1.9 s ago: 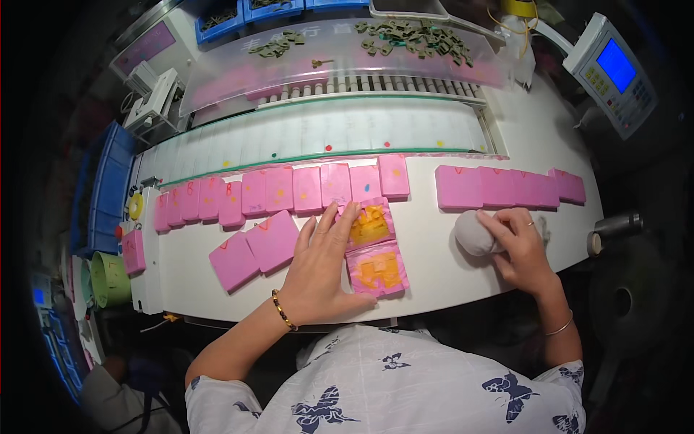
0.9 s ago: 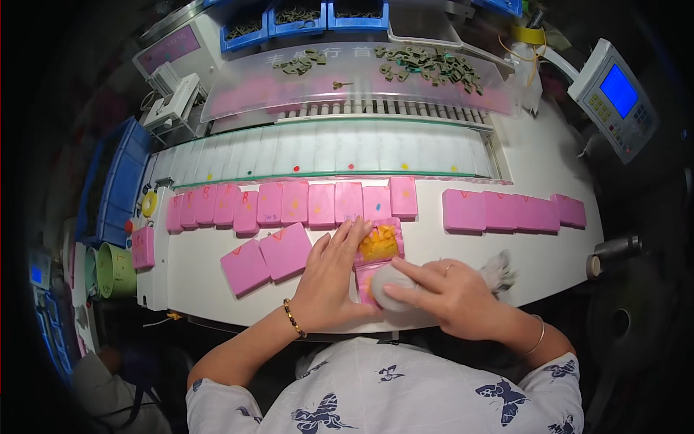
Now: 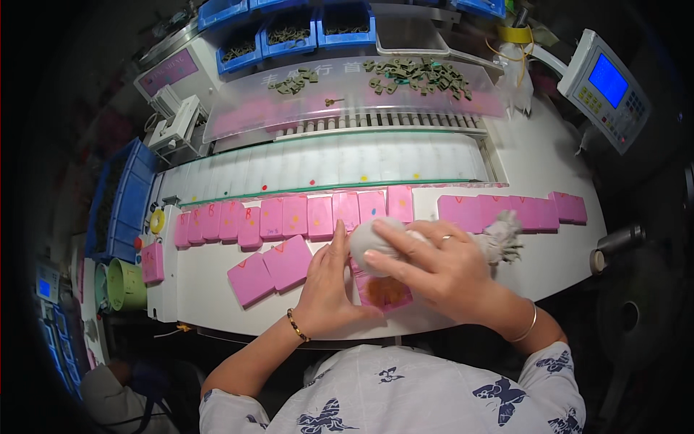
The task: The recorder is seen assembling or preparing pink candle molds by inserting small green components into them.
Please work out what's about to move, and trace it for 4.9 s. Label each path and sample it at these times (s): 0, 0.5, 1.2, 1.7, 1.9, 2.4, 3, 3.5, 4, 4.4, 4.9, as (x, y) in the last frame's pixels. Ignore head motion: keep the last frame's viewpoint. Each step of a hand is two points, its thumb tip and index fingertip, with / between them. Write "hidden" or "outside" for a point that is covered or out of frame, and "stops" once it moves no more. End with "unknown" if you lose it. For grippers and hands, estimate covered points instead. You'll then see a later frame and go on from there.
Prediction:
white cloth powder pouch: (418, 241) (487, 238) stops
pink mold with orange cavity: (381, 279) (381, 279) (394, 273) (404, 276) (407, 278) (414, 287) (471, 283) (490, 283) (487, 280) (459, 274) (439, 282)
small pink and yellow insert: hidden hidden (352, 243) (352, 243) (352, 243) (352, 243) (355, 244) (378, 249) (404, 254) (428, 259) (412, 271)
left hand: (381, 316)/(338, 223) (381, 316)/(341, 230) (394, 323)/(360, 232) (395, 251)/(402, 239) (398, 252)/(405, 239) (403, 264)/(403, 258) (348, 248)/(348, 241) (455, 200)/(469, 193) (433, 191)/(432, 182) (420, 263)/(419, 245) (405, 277)/(400, 259)
right hand: (407, 277)/(378, 256) (436, 250)/(447, 204) (406, 243)/(397, 233) (417, 257)/(416, 237) (419, 261)/(418, 241) (418, 267)/(408, 255) (481, 268)/(477, 255) (495, 269)/(489, 259) (494, 265)/(488, 251) (467, 261)/(459, 249) (448, 269)/(437, 256)

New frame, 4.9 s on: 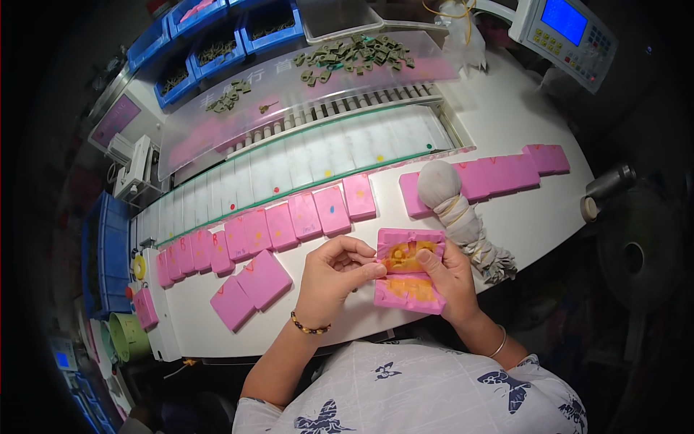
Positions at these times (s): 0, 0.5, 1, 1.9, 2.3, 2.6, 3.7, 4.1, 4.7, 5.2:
pink mold with orange cavity: (411, 271) (404, 278) (397, 286) (393, 280) (392, 284) (392, 285) (393, 280) (393, 282) (382, 262) (374, 280)
left hand: (378, 270)/(369, 252) (369, 274)/(369, 256) (368, 280)/(376, 261) (386, 278)/(385, 253) (388, 279)/(380, 256) (387, 282)/(378, 253) (366, 282)/(360, 252) (368, 285)/(363, 257) (360, 263)/(365, 241) (353, 270)/(365, 264)

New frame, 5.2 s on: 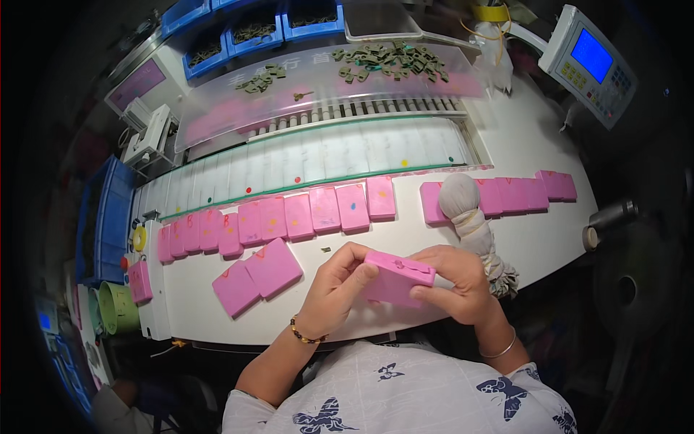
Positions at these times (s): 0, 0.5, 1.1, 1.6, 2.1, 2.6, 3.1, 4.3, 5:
pink mold with orange cavity: (398, 278) (389, 258) (408, 282) (381, 246) (340, 237) (254, 151) (165, 186) stops
pink mold with yellow cavity: (273, 267) (273, 267) (273, 267) (273, 267) (273, 267) (273, 267) (271, 270) (373, 269) (377, 281)
left hand: (372, 267)/(382, 263) (391, 270)/(381, 243) (393, 297)/(394, 273) (402, 279)/(395, 262) (377, 259)/(355, 225) (268, 165)/(247, 155) (270, 290)/(246, 258) (354, 248)/(361, 244) (355, 237)/(373, 240)
right hand: (412, 293)/(411, 272) (416, 256)/(408, 234) (439, 288)/(431, 264) (399, 271)/(389, 235) (395, 261)/(379, 242) (406, 255)/(393, 232) (528, 178)/(526, 162) (392, 299)/(394, 294) (381, 290)/(380, 269)

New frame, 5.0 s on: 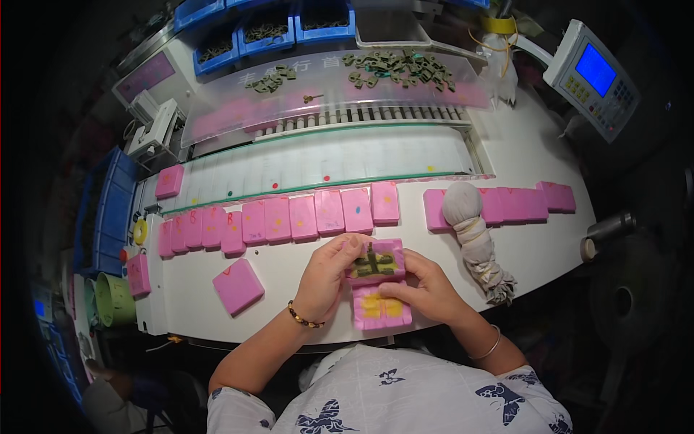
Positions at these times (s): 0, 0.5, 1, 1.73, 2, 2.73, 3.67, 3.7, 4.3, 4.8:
pink mold with yellow cavity: (378, 284) (382, 304) (392, 292) (383, 299) (383, 299) (387, 282) (386, 290) stops
green branched wax casting: (373, 263) (366, 285) (382, 271) (356, 255) (360, 257) (337, 240) (395, 254) (395, 255) (399, 256) (404, 250)
pink insert with blue prongs: hidden hidden hidden (338, 257) (340, 267) hidden (368, 257) (368, 257) (368, 262) (317, 264)
left hand: (359, 241)/(376, 244) (364, 251)/(384, 249) (385, 294)/(379, 234) (369, 260)/(363, 233) (370, 264)/(365, 252) (304, 218)/(352, 224) (363, 262)/(367, 245) (365, 265)/(366, 249) (360, 265)/(365, 256) (311, 258)/(306, 247)
right hand: (382, 294)/(382, 273) (385, 309)/(392, 296) (402, 292)/(398, 281) (387, 301)/(398, 295) (393, 299)/(395, 285) (380, 287)/(401, 278) (376, 265)/(378, 251) (376, 265)/(378, 250) (382, 265)/(382, 254) (387, 264)/(392, 235)

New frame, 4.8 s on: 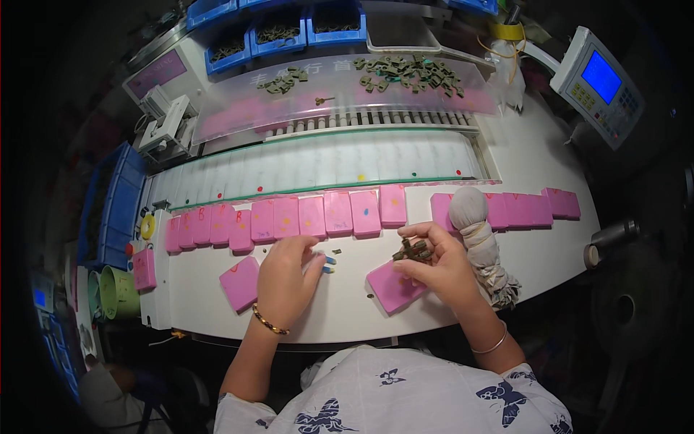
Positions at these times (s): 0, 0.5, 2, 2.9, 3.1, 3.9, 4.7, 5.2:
white cloth powder pouch: (479, 244) (479, 244) (479, 244) (479, 244) (479, 244) (479, 244) (479, 244) (473, 231)
pink mold with yellow cavity: (395, 286) (395, 286) (395, 286) (390, 289) (394, 283) (393, 265) (392, 268) (401, 269)
green branched wax casting: (412, 252) (396, 263) (399, 251) (348, 230) (343, 226) (175, 173) hidden hidden
left hand: (320, 257)/(315, 246) (374, 266)/(378, 258) (362, 251)/(360, 237) (335, 236)/(333, 224) (325, 237)/(325, 227) (169, 180)/(171, 178) (395, 315)/(394, 247) (390, 319)/(377, 228)
right hand: (396, 266)/(401, 237) (386, 274)/(386, 255) (397, 250)/(396, 229) (408, 304)/(389, 261) (406, 296)/(399, 261) (422, 276)/(415, 265) (393, 314)/(393, 297) (468, 251)/(477, 202)

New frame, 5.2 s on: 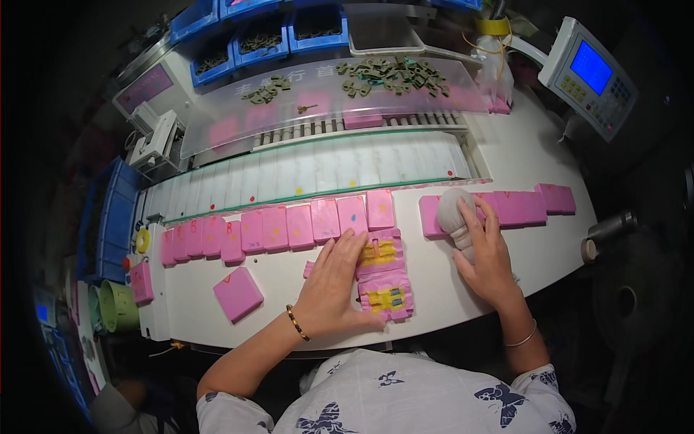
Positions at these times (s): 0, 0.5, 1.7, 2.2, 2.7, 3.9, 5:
white cloth powder pouch: (463, 233) (425, 248) (473, 267) (476, 274) stops
pink mold with yellow cavity: (384, 276) (384, 276) (384, 276) (384, 263) (387, 252) (260, 255) (368, 280)
pink insert with blue prongs: (310, 270) (310, 270) (310, 270) (310, 270) (310, 270) (310, 270) (461, 256)
left hand: (383, 324)/(364, 235) (382, 324)/(355, 229) (387, 322)/(377, 254) (395, 312)/(374, 257) (395, 304)/(350, 268) (224, 241)/(241, 228) (335, 245)/(358, 242)
right hand: (459, 253)/(466, 204) (410, 271)/(385, 249) (460, 284)/(448, 251) (401, 286)/(415, 248) (424, 257)/(426, 232) (344, 276)/(339, 260) (459, 254)/(466, 248)

